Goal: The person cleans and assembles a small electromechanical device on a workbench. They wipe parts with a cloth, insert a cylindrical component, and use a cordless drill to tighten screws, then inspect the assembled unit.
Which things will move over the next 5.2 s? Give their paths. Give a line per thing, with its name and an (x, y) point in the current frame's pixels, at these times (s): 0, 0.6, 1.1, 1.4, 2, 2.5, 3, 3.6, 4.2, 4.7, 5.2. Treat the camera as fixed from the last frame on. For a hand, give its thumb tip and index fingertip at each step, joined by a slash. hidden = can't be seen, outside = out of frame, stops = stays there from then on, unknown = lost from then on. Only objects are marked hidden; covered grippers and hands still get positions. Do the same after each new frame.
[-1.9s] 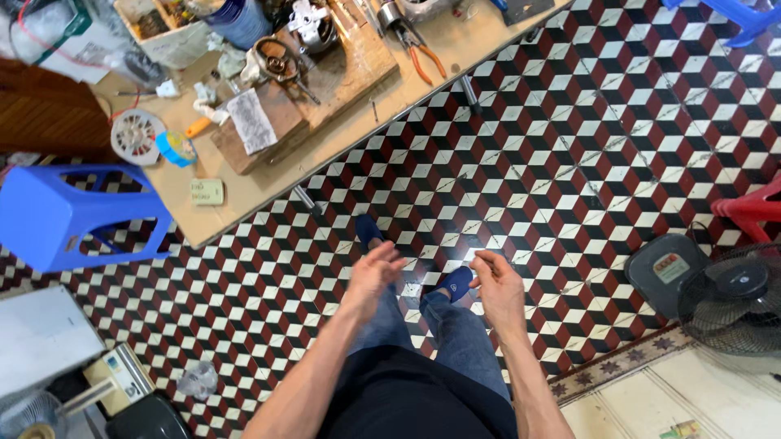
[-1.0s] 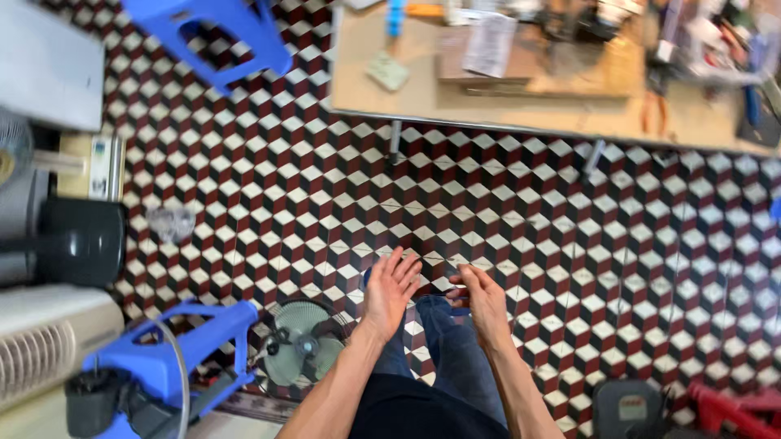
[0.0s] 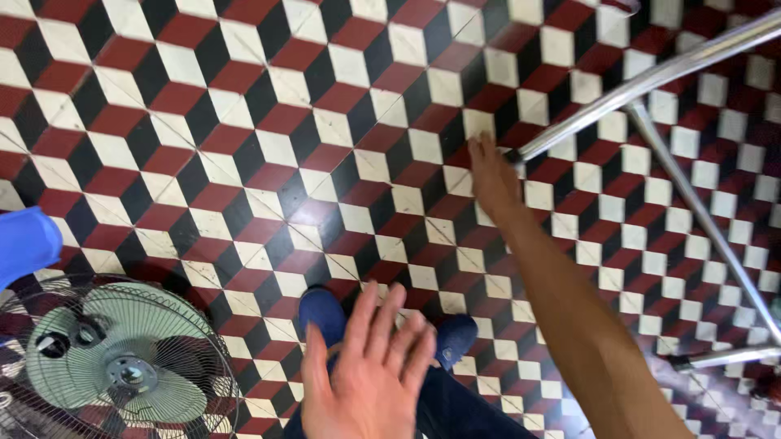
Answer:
left hand: (307, 331)/(376, 287) (346, 344)/(381, 314) (348, 324)/(391, 309) (372, 359)/(399, 337) unknown
right hand: (471, 149)/(458, 109) (478, 275)/(478, 268) (445, 239)/(448, 249) (466, 307)/(470, 304) unknown

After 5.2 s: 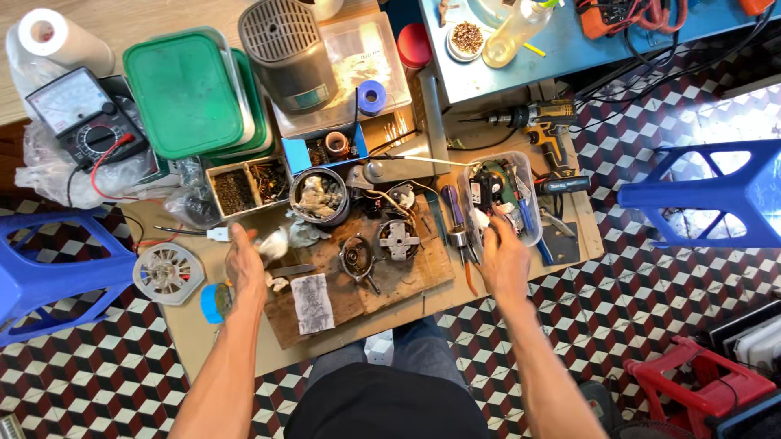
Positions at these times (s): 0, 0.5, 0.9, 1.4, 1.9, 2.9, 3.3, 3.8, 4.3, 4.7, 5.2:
crumpled white wiping cloth: (482, 219) (482, 219) (497, 216) (490, 250) (500, 280) (439, 311) (404, 301) (423, 248) (407, 242) (396, 235) (401, 239)
left hand: (235, 227)/(255, 233) (403, 242)/(404, 233) (460, 250)/(455, 242) (486, 233)/(499, 241) (496, 299)/(495, 288) (432, 331)/(442, 320) (401, 306)/(407, 306) (399, 273)/(389, 224) (395, 264)/(394, 215) (384, 262)/(391, 211) (385, 259)/(388, 209)
right hand: (485, 229)/(489, 220) (522, 216)/(518, 217) (513, 216)/(513, 215) (522, 265)/(512, 262) (512, 268)/(506, 245) (442, 317)/(433, 298) (409, 327)/(408, 305) (427, 251)/(434, 250) (407, 248)/(407, 240) (390, 242)/(390, 234) (393, 237)/(395, 229)

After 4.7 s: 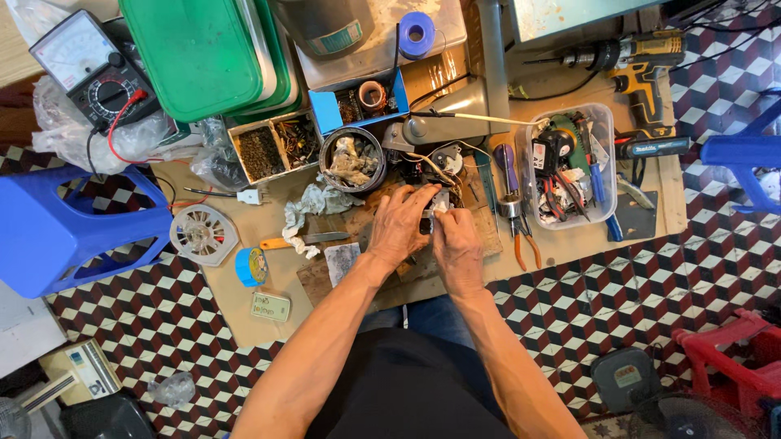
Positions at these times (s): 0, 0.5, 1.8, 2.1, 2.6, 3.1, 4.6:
crumpled white wiping cloth: (439, 207) (445, 211) (446, 223) (478, 224) stops
left hand: (426, 241)/(437, 185) (428, 238)/(433, 182) (432, 240)/(432, 185) (389, 224)/(382, 192) (354, 276)/(349, 258) (355, 274)/(349, 255) (476, 232)/(418, 209)
right hand: (435, 223)/(436, 215) (438, 218)/(442, 208) (446, 225)/(451, 222) (478, 225)/(484, 221) (474, 278)/(483, 261) (510, 313)/(521, 292) (481, 216)/(475, 193)

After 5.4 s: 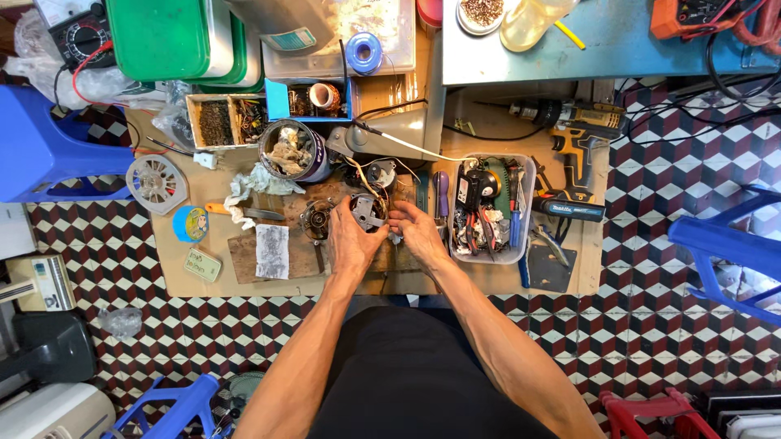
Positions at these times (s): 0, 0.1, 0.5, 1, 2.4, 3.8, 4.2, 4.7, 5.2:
left hand: (387, 227)/(348, 195) (388, 227)/(347, 198) (388, 227)/(343, 200) (385, 231)/(344, 199) (364, 242)/(320, 220) (321, 268)/(306, 251) (318, 277)/(306, 260) (218, 248)/(202, 225) (175, 197)/(196, 183)
right hand: (398, 218)/(391, 194) (398, 218)/(391, 195) (395, 223)/(389, 200) (395, 229)/(390, 206) (389, 231)/(389, 212) (378, 257)/(386, 244) (359, 251)/(366, 240) (370, 226)/(377, 232) (314, 256)/(349, 228)

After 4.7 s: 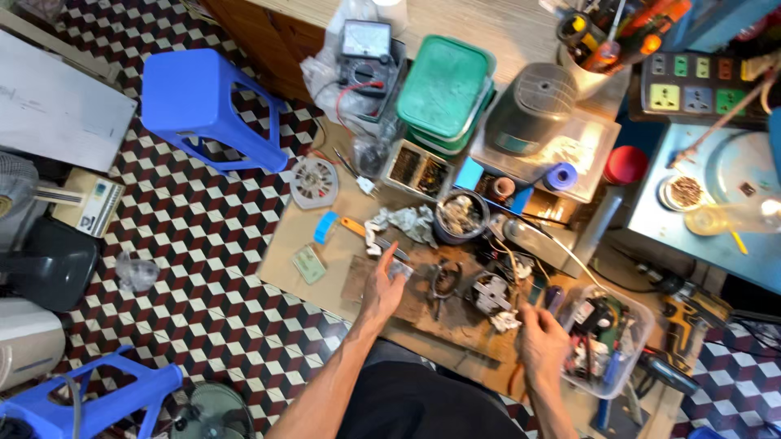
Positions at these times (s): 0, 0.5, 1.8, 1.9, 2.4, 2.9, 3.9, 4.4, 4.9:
cylindrical metal rotor with long shaft: hidden hidden (555, 343) (551, 342) (537, 330) (541, 330) (566, 351) (596, 288) (582, 256)
clear oil bottle with green cap: (732, 218) (732, 218) (732, 218) (732, 218) (732, 218) (732, 218) (732, 218) (748, 219) (606, 341)
left hand: (400, 266)/(394, 241) (401, 213)/(409, 208) (407, 292)/(401, 270) (407, 297)/(402, 274) (381, 279)/(385, 267) (404, 284)/(409, 273) (567, 348)/(558, 340) (588, 286)/(585, 285) (586, 258)/(577, 259)
right hand: (526, 307)/(520, 315) (494, 312)/(527, 303) (563, 353)/(559, 346) (550, 350)/(552, 352) (529, 323)/(551, 341) (530, 326)/(544, 340) (562, 353)/(552, 347) (749, 230)/outside (645, 359)/(634, 350)

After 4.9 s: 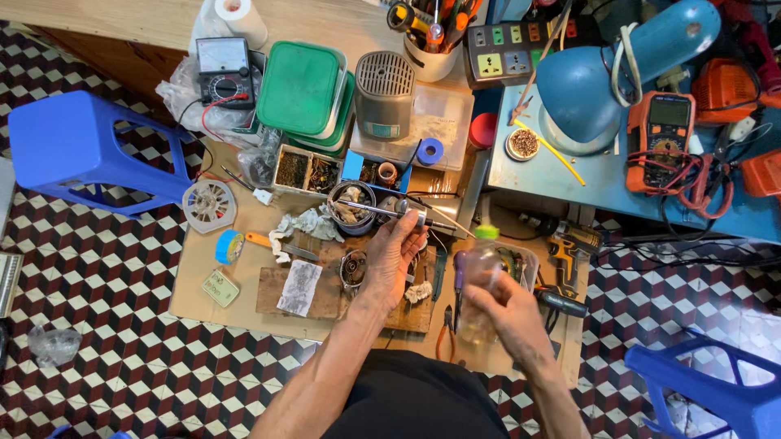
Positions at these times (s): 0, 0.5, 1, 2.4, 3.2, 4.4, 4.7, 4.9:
cylindrical metal rotor with long shaft: (412, 215) (401, 217) (404, 218) (383, 249) (364, 254) (393, 284) (377, 298) (374, 304)
clear oil bottle with green cap: (480, 287) (448, 306) (447, 307) (458, 282) (544, 294) (610, 166) stops
left hand: (411, 216)/(413, 219) (398, 217)/(399, 219) (400, 220)/(397, 221) (389, 258)/(390, 235) (361, 252)/(369, 249) (393, 281)/(394, 285) (379, 294)/(388, 295) (354, 305)/(353, 307)
right hand: (474, 291)/(476, 286) (434, 300)/(443, 319) (434, 299)/(442, 320) (438, 301)/(452, 282) (520, 294)/(544, 280) (416, 315)/(432, 279) (370, 314)/(390, 288) (368, 315)/(389, 300)

